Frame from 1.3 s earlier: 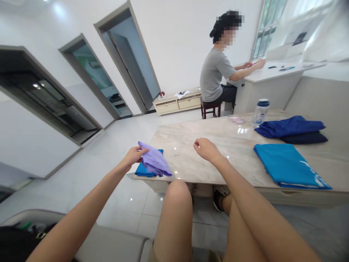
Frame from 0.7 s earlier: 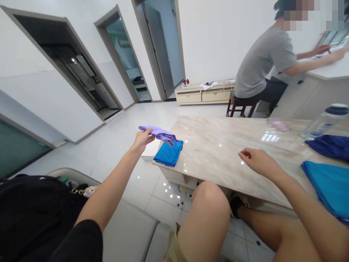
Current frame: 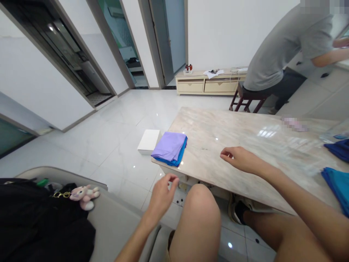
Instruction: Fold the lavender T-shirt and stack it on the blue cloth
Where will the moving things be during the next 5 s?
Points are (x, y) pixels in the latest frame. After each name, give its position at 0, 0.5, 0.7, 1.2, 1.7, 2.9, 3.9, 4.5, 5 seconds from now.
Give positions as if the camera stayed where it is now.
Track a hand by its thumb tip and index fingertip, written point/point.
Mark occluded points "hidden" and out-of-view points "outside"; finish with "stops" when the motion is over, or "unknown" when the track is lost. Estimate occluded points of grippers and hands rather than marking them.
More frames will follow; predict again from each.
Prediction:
left hand: (178, 179)/(178, 179) (217, 230)/(226, 214) (221, 227)/(240, 221) outside/(280, 255) outside/(220, 239) outside/(196, 235) outside/(191, 232) stops
right hand: (222, 155)/(221, 158) outside/(287, 227) outside outside outside outside outside outside outside

